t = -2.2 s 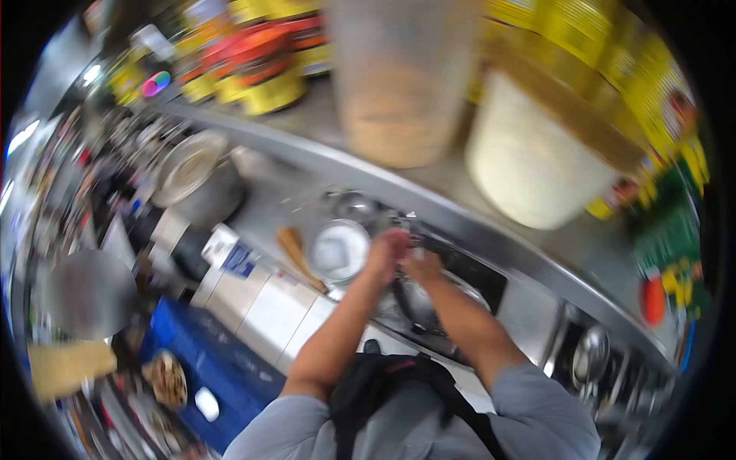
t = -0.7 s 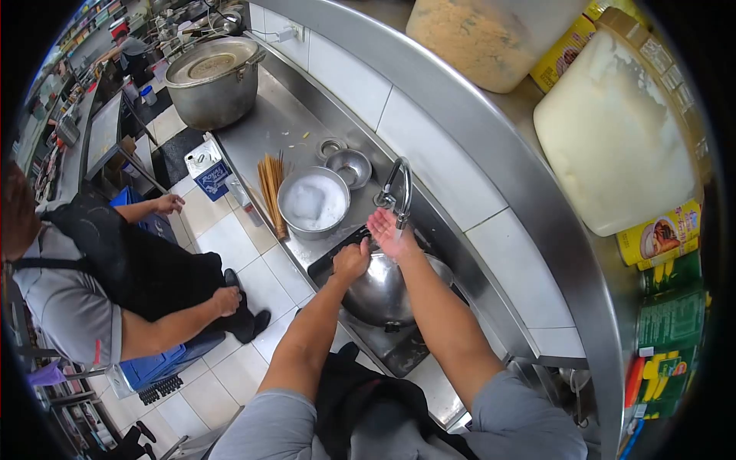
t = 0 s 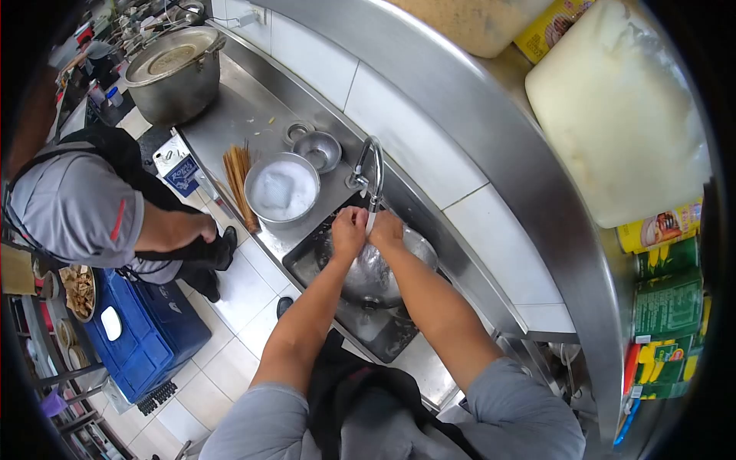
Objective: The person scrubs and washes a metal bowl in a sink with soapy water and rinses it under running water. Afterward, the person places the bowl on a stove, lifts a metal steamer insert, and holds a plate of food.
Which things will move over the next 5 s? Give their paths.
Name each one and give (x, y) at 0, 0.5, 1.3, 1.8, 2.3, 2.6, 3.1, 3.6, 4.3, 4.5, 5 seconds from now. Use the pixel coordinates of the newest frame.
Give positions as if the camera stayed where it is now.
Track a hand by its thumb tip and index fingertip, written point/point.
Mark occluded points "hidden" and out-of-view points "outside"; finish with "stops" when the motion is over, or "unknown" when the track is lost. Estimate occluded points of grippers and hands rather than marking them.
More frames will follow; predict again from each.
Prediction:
large domed stainless steel bowl-shaped lid: (382, 267) (382, 267) (382, 267) (382, 267) (370, 273) (370, 271) (373, 273) (367, 269) (356, 276) (350, 276) (354, 269)
left hand: (361, 209)/(360, 211) (367, 232)/(361, 216) (364, 209)/(361, 214) (352, 213)/(346, 226) (354, 251)/(344, 234) (361, 236)/(349, 221) (366, 255)/(358, 235) (362, 222)/(354, 207) (355, 267)/(350, 249) (362, 253)/(358, 236) (373, 250)/(366, 228)
right hand: (366, 212)/(372, 220) (367, 205)/(373, 211) (341, 238)/(331, 244) (353, 238)/(353, 235) (368, 214)/(381, 223) (376, 209)/(380, 223) (355, 214)/(369, 220) (412, 248)/(408, 266) (365, 202)/(358, 219) (349, 210)/(358, 225) (408, 240)/(409, 261)

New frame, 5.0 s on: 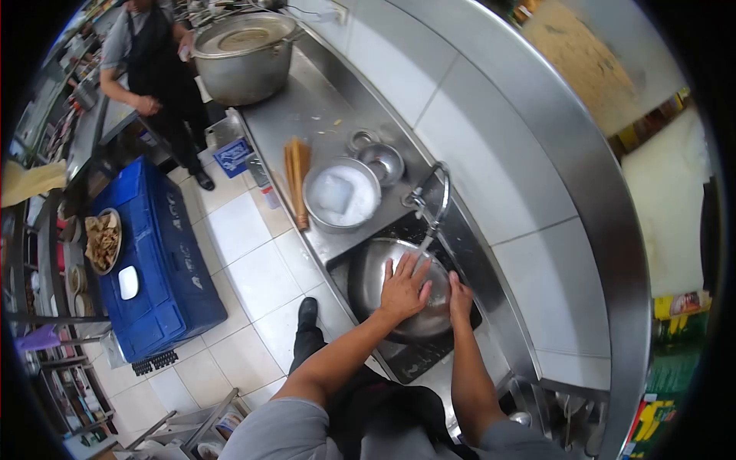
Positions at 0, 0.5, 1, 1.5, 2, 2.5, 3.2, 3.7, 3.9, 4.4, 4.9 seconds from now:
large domed stainless steel bowl-shaped lid: (398, 287) (397, 292) (403, 289) (402, 290) (403, 294) (403, 286) (405, 291) (413, 283) (408, 288) (400, 300) (407, 318)
left hand: (421, 272)/(418, 250) (440, 251)/(430, 250) (403, 254)/(396, 238) (420, 257)/(415, 238) (408, 256)/(406, 237) (428, 250)/(422, 237) (386, 258)/(379, 245) (406, 238)/(398, 229) (432, 291)/(435, 271) (408, 245)/(407, 235) (405, 261)/(390, 247)
right hand: (453, 269)/(449, 290) (456, 263)/(449, 264) (441, 255)/(448, 273) (446, 264)/(448, 282) (455, 279)/(449, 289) (425, 233)/(431, 238) (459, 270)/(451, 281) (459, 297)/(454, 296) (446, 259)/(452, 266) (450, 289)/(447, 292) (429, 285)/(429, 278)

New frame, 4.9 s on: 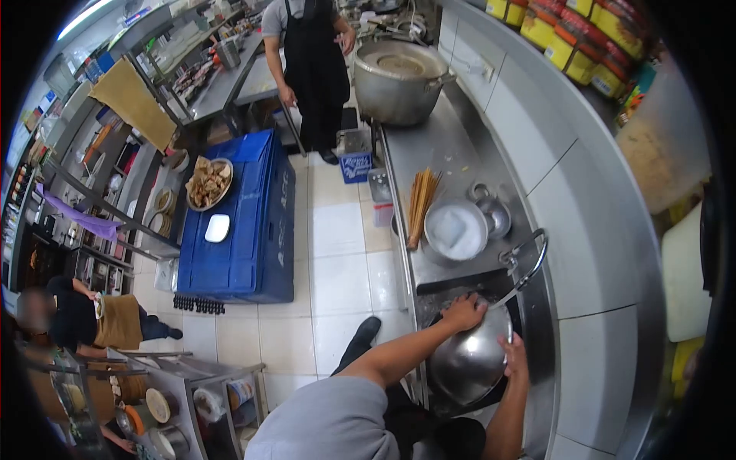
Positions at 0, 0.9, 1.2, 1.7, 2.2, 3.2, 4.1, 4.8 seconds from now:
large domed stainless steel bowl-shaped lid: (470, 353) (462, 353) (459, 352) (457, 341) (466, 336) (433, 328) (431, 329) (433, 341)
left hand: (486, 306)/(477, 291) (421, 343)/(411, 305) (418, 349)/(410, 310) (408, 309)/(419, 279) (444, 255)/(446, 245) (379, 289)/(391, 254) (398, 311)/(395, 256) (443, 256)/(465, 254)
right hand: (498, 334)/(499, 329) (495, 291)/(494, 285) (491, 285)/(498, 294) (505, 320)/(513, 308) (500, 386)/(500, 377) (490, 308)/(500, 308) (484, 347)/(478, 351) (492, 305)/(490, 315)

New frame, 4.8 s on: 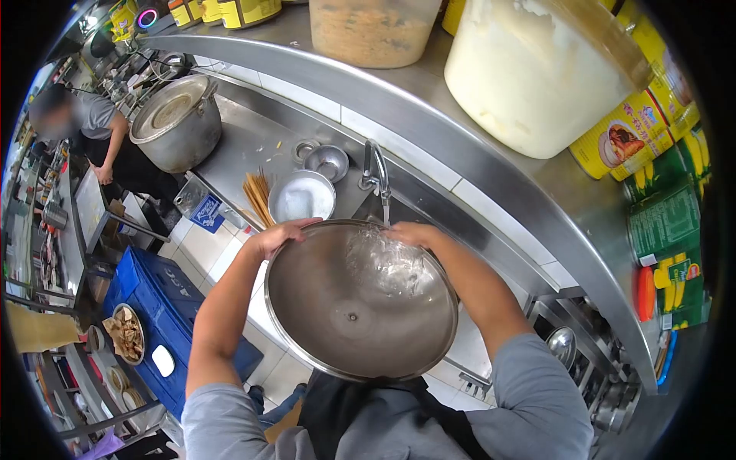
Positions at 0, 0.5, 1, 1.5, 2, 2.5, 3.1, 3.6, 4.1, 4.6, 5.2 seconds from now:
large domed stainless steel bowl-shaped lid: (361, 300) (404, 276) (436, 259) (450, 250) (441, 280) (426, 281) (405, 283) (433, 282) (431, 276) (430, 283) (424, 288)
left hand: (301, 239)/(320, 219) (343, 260)/(341, 247) (398, 263)/(401, 259) (429, 245)/(428, 247) (406, 238)/(408, 235) unknown
right hand: (381, 231)/(390, 238) (469, 279)/(467, 272) (487, 273)/(496, 237) (485, 303)/(480, 273) (489, 322)/(514, 299) unknown

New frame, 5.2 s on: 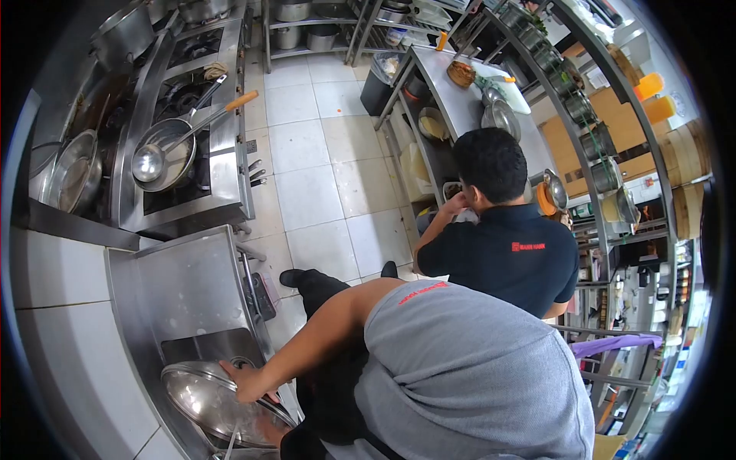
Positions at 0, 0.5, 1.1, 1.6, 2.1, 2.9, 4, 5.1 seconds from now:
large domed stainless steel bowl-shaped lid: (223, 404) (231, 427) (241, 424) (211, 417) (220, 409) (231, 433) (240, 427) (229, 416)
left hand: (253, 426)/(248, 424) (290, 452)/(283, 446) (247, 448)/(238, 447) (231, 414)/(212, 408) (239, 414)/(223, 413) (232, 446)/(241, 444) (230, 446)/outside (236, 431)/(238, 443)
right hand: (245, 393)/(224, 356) (237, 422)/(232, 381) (241, 399)/(239, 392) (246, 414)/(212, 371) (252, 408)/(224, 365) (234, 438)/(206, 435) (218, 447)/(214, 440) (209, 439)/(194, 417)

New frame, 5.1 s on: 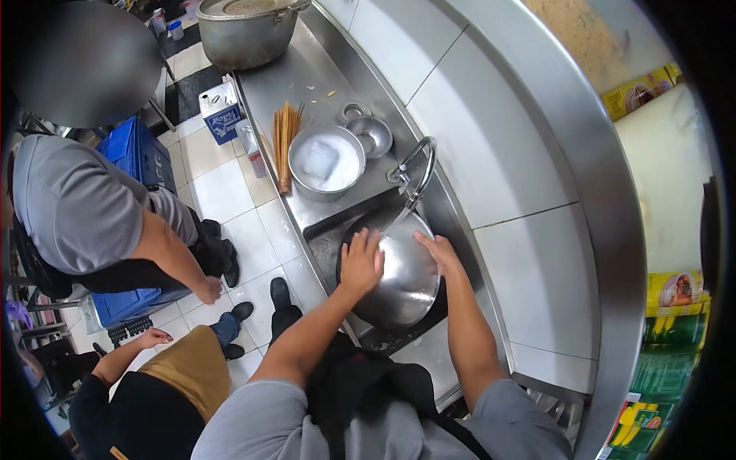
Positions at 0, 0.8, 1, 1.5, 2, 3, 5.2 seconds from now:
large domed stainless steel bowl-shaped lid: (391, 268) (380, 266) (397, 269) (384, 292) (412, 286) (407, 301) (418, 359)
left hand: (384, 254)/(382, 233) (368, 293)/(379, 282) (348, 263)/(350, 247) (314, 264)/(318, 235) (356, 237)/(374, 212) (414, 242)/(414, 251) (458, 316)/(452, 300)
right hand: (417, 230)/(429, 238) (418, 243)/(409, 244) (426, 277)/(421, 271) (387, 362)/(400, 354) (452, 340)/(465, 328) (404, 361)/(416, 343) unknown

